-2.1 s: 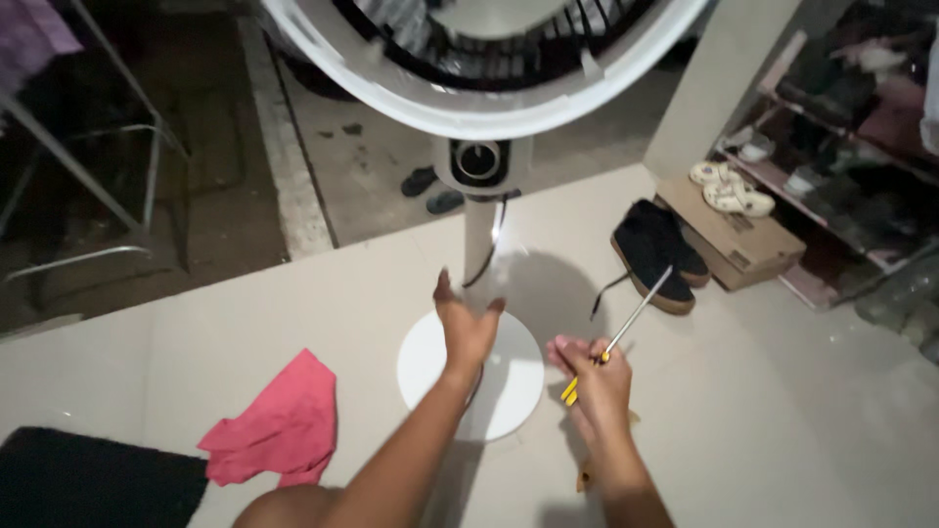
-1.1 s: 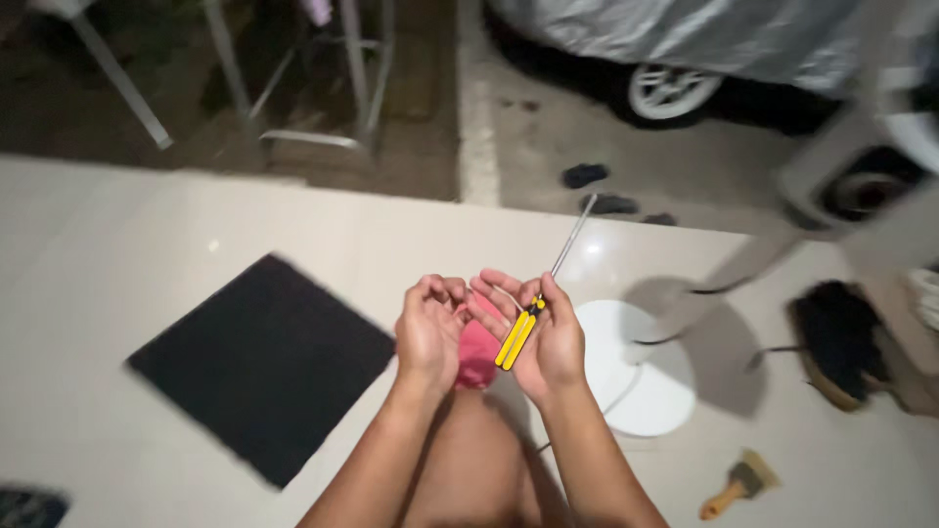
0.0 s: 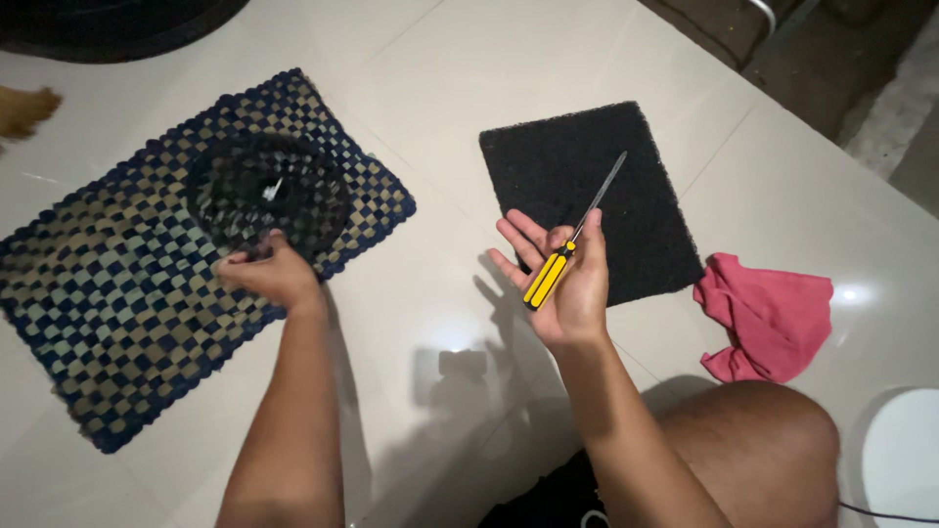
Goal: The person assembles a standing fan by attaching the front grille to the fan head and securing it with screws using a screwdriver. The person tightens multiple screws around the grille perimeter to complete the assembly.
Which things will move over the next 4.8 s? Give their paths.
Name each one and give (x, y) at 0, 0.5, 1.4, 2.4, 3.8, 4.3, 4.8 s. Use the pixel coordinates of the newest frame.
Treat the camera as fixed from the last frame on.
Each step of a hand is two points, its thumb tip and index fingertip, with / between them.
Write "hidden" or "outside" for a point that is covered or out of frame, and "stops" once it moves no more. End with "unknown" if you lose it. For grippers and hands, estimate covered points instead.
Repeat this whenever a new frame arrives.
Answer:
yellow and black screwdriver: (569, 245) (742, 258) hidden hidden hidden hidden hidden
round black fan grille: (270, 194) (628, 145) hidden hidden hidden hidden hidden
left hand: (281, 227)/(244, 252) (554, 196)/(507, 202) outside unknown
right hand: (602, 217)/(556, 251) (767, 220)/(739, 225) unknown

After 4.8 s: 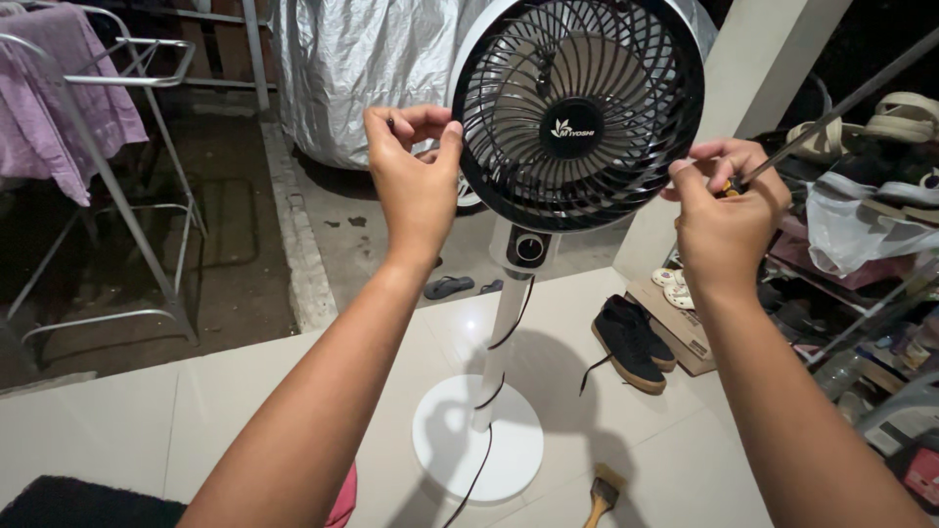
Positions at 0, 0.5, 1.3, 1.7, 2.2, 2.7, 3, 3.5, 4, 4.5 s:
yellow and black screwdriver: (745, 179) (758, 210) (759, 194) (757, 196) (755, 169) (740, 180) (733, 169) (707, 191) (703, 194) (711, 188)
left hand: (455, 126)/(410, 130) (461, 124)/(413, 130) (454, 126)/(408, 134) (452, 126)/(407, 135) (452, 133)/(412, 144) (460, 128)/(419, 132) (463, 127)/(421, 131) (484, 107)/(444, 73) (489, 108)/(459, 65) (480, 112)/(446, 82)
right hand: (681, 158)/(710, 183) (693, 175)/(722, 207) (689, 157)/(718, 192) (695, 158)/(719, 192) (687, 137)/(715, 172) (671, 155)/(703, 188) (669, 162)/(702, 180) (646, 172)/(676, 192) (644, 177)/(676, 190) (645, 174)/(685, 182)

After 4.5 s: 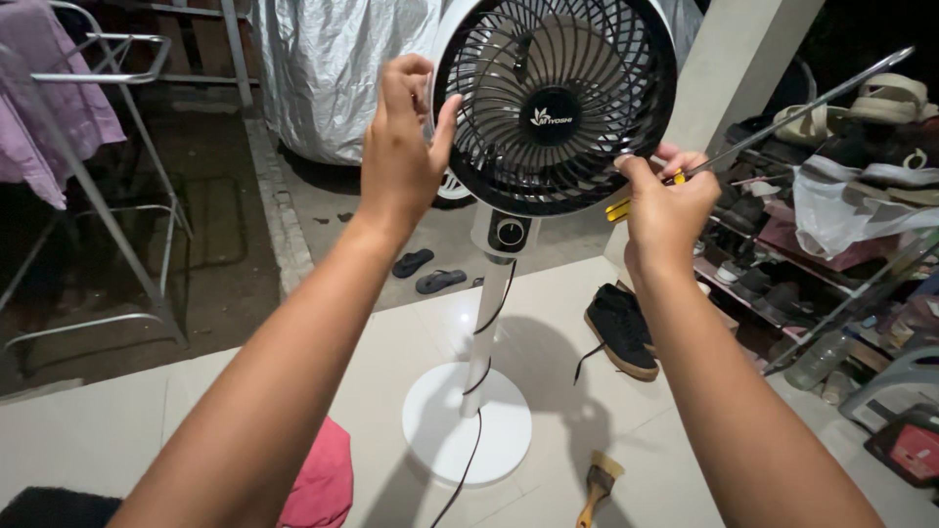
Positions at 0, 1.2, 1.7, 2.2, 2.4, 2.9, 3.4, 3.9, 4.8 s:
yellow and black screwdriver: (690, 173) (697, 149) (698, 174) (696, 178) (716, 172) (712, 157) (725, 159) (722, 151) (702, 146)
round black fan grille: (553, 106) (552, 97) (557, 107) (548, 126) (555, 109) (551, 105) (556, 104) (550, 104) (540, 96)
left hand: (457, 102)/(421, 72) (471, 147)/(450, 141) (460, 139)/(425, 153) (435, 131)/(394, 158) (434, 114)/(392, 144) (438, 101)/(392, 124) (436, 101)/(390, 129) (432, 103)/(389, 128) (427, 103)/(393, 123)
right hand: (625, 161)/(665, 169) (630, 137)/(668, 150) (643, 146)/(665, 183) (639, 151)/(666, 191) (656, 143)/(673, 156) (658, 127)/(685, 158) (669, 123)/(696, 154) (665, 114)/(692, 149) (654, 111)/(674, 146)

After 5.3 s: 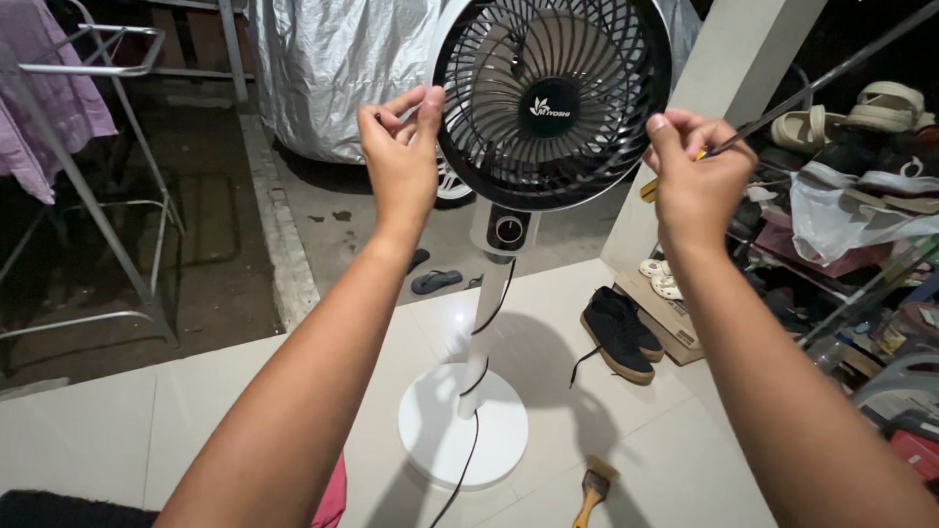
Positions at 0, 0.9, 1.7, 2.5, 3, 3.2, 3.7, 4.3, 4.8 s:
yellow and black screwdriver: (712, 151) (672, 180) (637, 291) (583, 416) (576, 411) (576, 409) (570, 378) (540, 349) (532, 336)
round black fan grille: (550, 97) (571, 108) (557, 125) stops
small metal screw: hidden hidden hidden (511, 275) (506, 270) (503, 269) (525, 233) (523, 217) hidden
left hand: (433, 99)/(399, 121) (464, 94)/(432, 98) (395, 193)/(417, 219) (493, 275)/(500, 271) (492, 270)/(502, 261) (492, 269)/(503, 260) (513, 235)/(517, 232) (513, 221)/(515, 220) (508, 237)/(525, 237)
right hand: (659, 119)/(689, 152) (639, 154)/(662, 177) (630, 270)/(641, 273) (584, 439)/(596, 421) (580, 431)/(586, 417) (584, 426)/(588, 412) (562, 407)/(578, 380) (530, 375)/(538, 347) (555, 355)/(533, 340)

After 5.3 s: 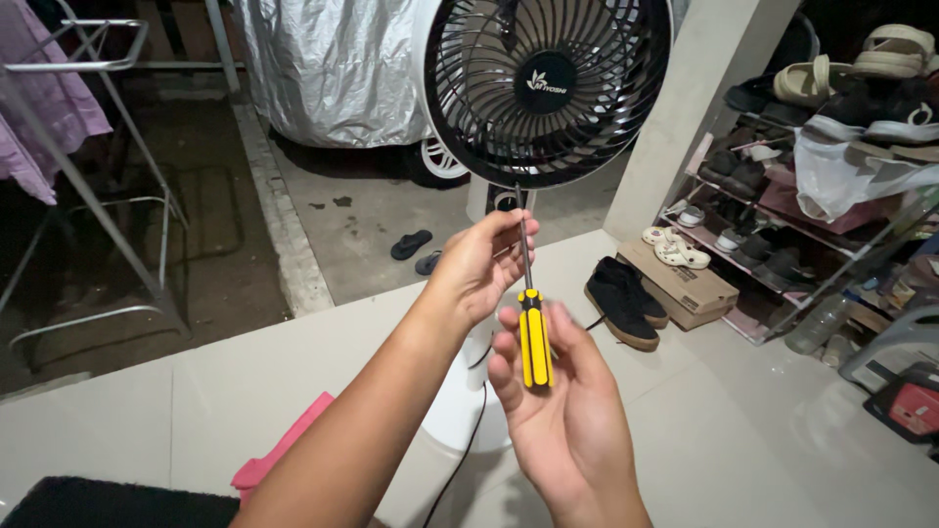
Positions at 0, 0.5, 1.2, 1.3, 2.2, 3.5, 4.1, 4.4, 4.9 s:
yellow and black screwdriver: (530, 298) (534, 286) (552, 281) (579, 290) (688, 273) (675, 253) (679, 254) (678, 253) (678, 239)
white standing fan: (505, 201) (505, 201) (505, 201) (505, 201) (522, 189) stops
left hand: (513, 214)/(523, 217) (518, 212)/(535, 216) (486, 217)/(471, 200) (468, 165)/(422, 131) (527, 217)/(473, 153) (524, 223)/(456, 158) stops
right hand: (565, 320)/(534, 314) (570, 329)/(528, 308) (589, 314)/(545, 321) (615, 318)/(578, 333) (710, 301)/(732, 300) (699, 267)/(719, 268) (703, 267)/(720, 267) (704, 264)/(722, 264) (720, 247)/(733, 237)

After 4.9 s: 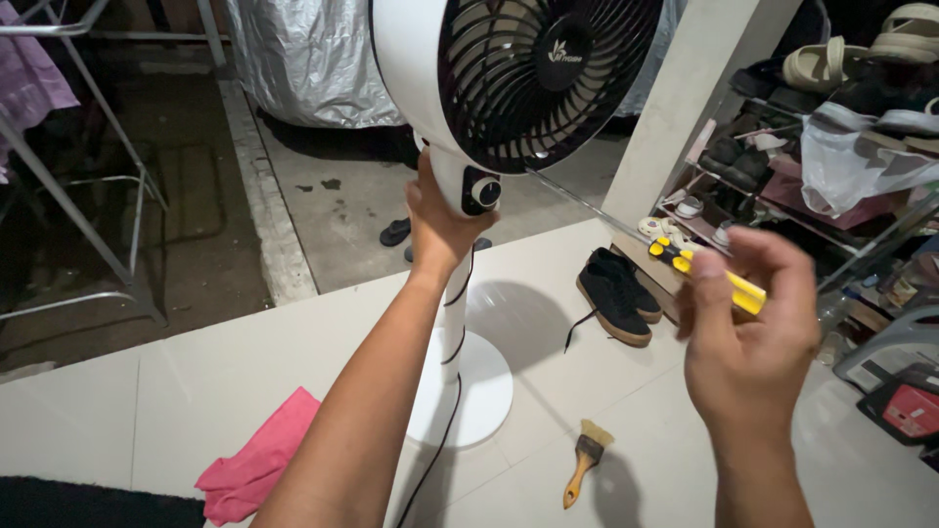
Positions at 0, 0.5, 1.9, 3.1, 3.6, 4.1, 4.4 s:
yellow and black screwdriver: (657, 248) (660, 246) (662, 242) (653, 251) (663, 239) (672, 237) (648, 229)
white standing fan: (472, 191) (475, 192) (478, 191) (481, 187) (481, 189) (489, 167) (494, 171)
left hand: (496, 217)/(424, 147) (497, 216)/(421, 147) (499, 217)/(424, 146) (502, 216)/(430, 146) (503, 216)/(434, 145) (544, 156)/(432, 102) (532, 155)/(429, 112)
right hand: (705, 260)/(720, 248) (706, 257)/(732, 224) (704, 261)/(732, 226) (661, 272)/(664, 260) (667, 265)/(687, 244) (692, 273)/(697, 248) (664, 260)/(674, 243)

